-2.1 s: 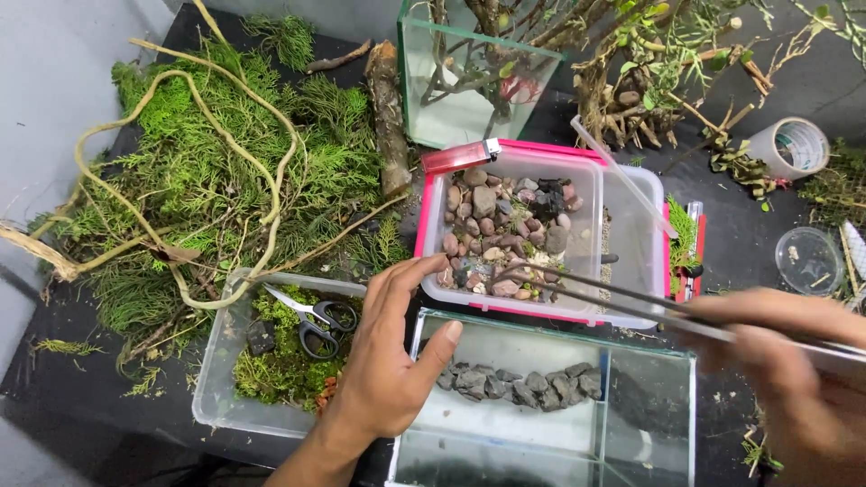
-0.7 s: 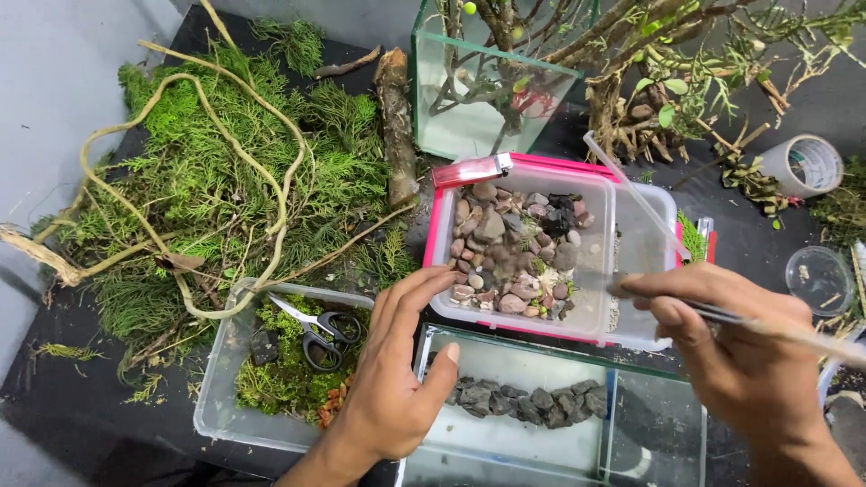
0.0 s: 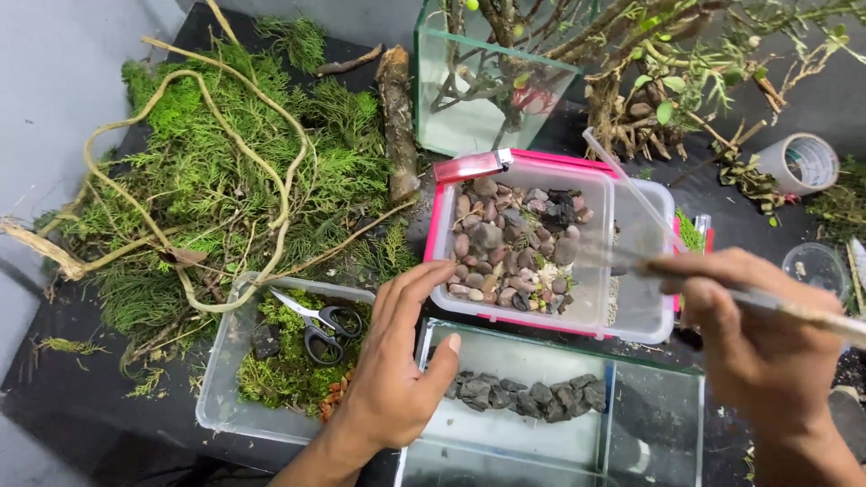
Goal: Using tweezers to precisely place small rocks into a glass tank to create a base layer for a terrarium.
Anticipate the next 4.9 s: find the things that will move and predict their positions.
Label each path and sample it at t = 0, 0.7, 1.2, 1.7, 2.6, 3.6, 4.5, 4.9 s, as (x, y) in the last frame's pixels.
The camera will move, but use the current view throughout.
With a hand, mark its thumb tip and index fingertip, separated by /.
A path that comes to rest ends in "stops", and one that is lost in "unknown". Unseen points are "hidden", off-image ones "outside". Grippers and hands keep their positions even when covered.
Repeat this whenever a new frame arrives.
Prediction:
long metal tweezers: (710, 288) (687, 261) (674, 255) (716, 228) (708, 225) (699, 213) (674, 304) (717, 272)
right hand: (695, 283)/(659, 264) (661, 261)/(631, 247) (628, 250)/(607, 233) (728, 220)/(705, 203) (707, 198)/(680, 215) (689, 193)/(664, 201) (620, 296)/(610, 278) (807, 270)/(748, 263)

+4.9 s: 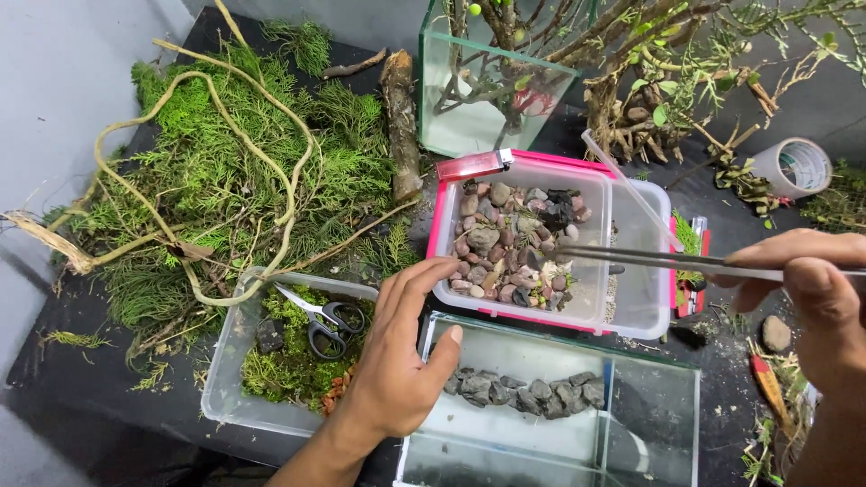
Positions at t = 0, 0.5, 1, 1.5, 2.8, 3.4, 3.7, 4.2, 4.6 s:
long metal tweezers: (710, 265) (709, 268) (659, 361) (615, 402) (621, 393) (588, 396) (584, 383) stops
small dark gray rock: hidden (551, 257) (502, 345) (458, 371) stops
right hand: (795, 261)/(741, 257) (724, 253)/(690, 254) (768, 385)/(728, 370) (585, 402)/(560, 394) (584, 411)/(559, 383) (557, 411)/(539, 387) (557, 396)/(539, 378) stops

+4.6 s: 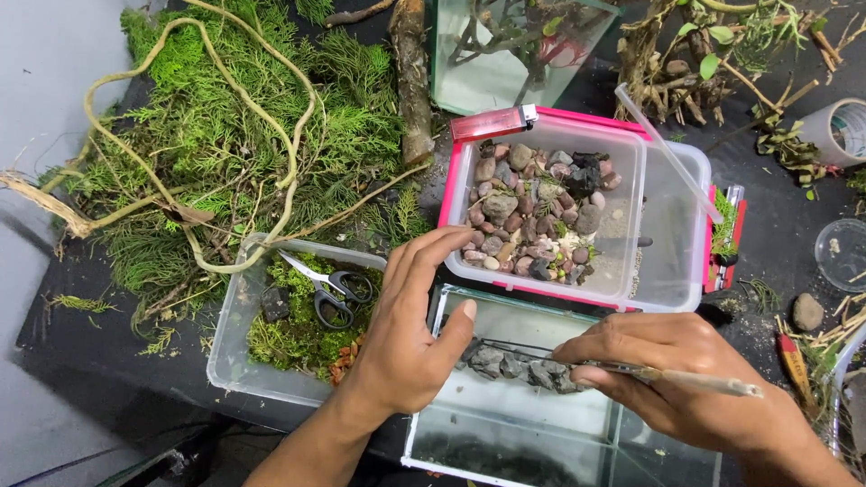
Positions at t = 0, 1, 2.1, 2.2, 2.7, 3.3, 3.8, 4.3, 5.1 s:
long metal tweezers: (612, 365) (616, 367) (635, 415) (636, 418) (608, 405) (606, 408) (616, 405) (619, 423) (640, 441)
right hand: (578, 380)/(560, 360) (581, 381)/(564, 360) (603, 439)/(569, 392) (606, 437)/(572, 392) (592, 425)/(551, 393) (582, 433)/(541, 395) (582, 429)/(558, 400) (572, 440)/(551, 411) (599, 460)/(566, 430)

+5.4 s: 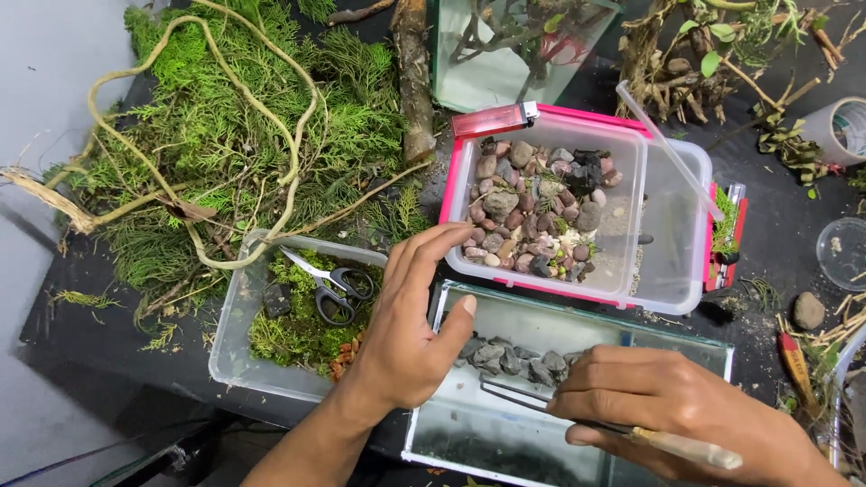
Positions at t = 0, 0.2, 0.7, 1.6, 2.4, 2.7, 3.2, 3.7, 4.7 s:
long metal tweezers: (606, 423) (607, 422) (588, 422) (741, 259) (707, 252) (718, 212) (729, 202) (722, 199) (716, 236)
right hand: (570, 438)/(549, 414) (571, 439)/(547, 413) (550, 440)/(523, 411) outside/(815, 274) (668, 224)/(678, 217) (706, 194)/(684, 197) (705, 181)/(700, 184) (761, 181)/(729, 188) (786, 231)/(747, 220)

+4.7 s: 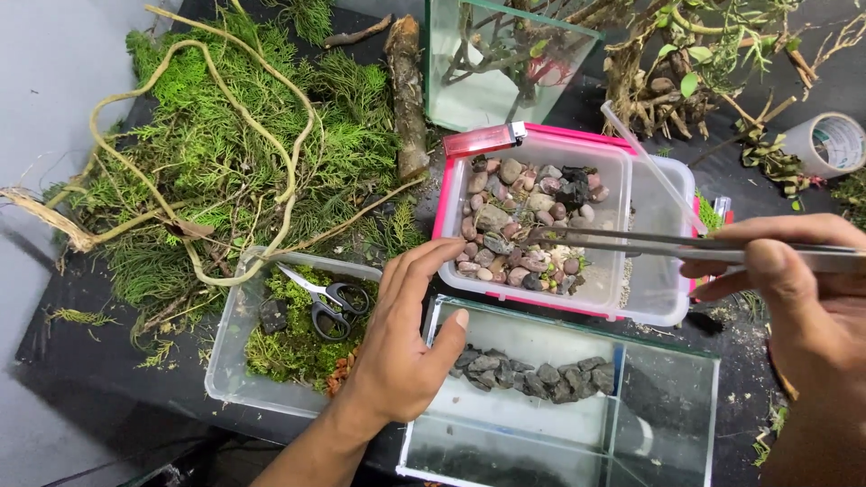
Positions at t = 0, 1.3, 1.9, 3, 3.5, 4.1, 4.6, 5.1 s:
long metal tweezers: (697, 249) (617, 423) (565, 425) (723, 300) (726, 276) (714, 269) (688, 289) (682, 248)
large gray-green stone: (492, 218) (492, 218) (492, 218) (492, 218) (492, 218) (492, 218) (495, 240) (497, 240)
right hand: (761, 244)/(726, 233) (582, 411)/(569, 400) (520, 428)/(515, 394) (854, 332)/(795, 313) (783, 267)/(756, 269) (726, 270)/(715, 256) (668, 294)/(646, 273) (633, 251)/(620, 224)

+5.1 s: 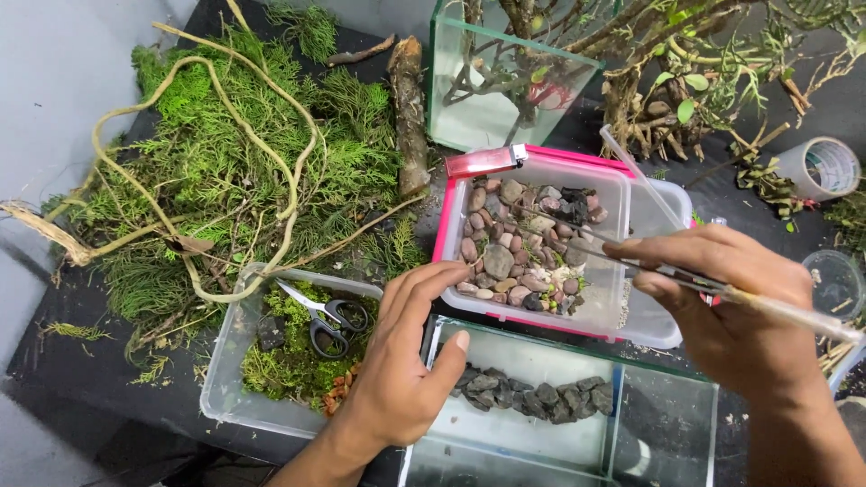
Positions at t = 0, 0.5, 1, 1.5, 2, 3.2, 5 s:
long metal tweezers: (683, 276) (738, 237) (742, 273) (745, 274) (735, 238) (738, 327) (723, 464)
black rock: (572, 211) (572, 211) (570, 228) (551, 248) (550, 236) stops
right hand: (635, 278)/(622, 251) (777, 236)/(757, 228) (796, 279)/(759, 265) (769, 272)/(742, 253) (773, 216)/(740, 225) (809, 340)/(751, 337) (753, 472)/(694, 439)

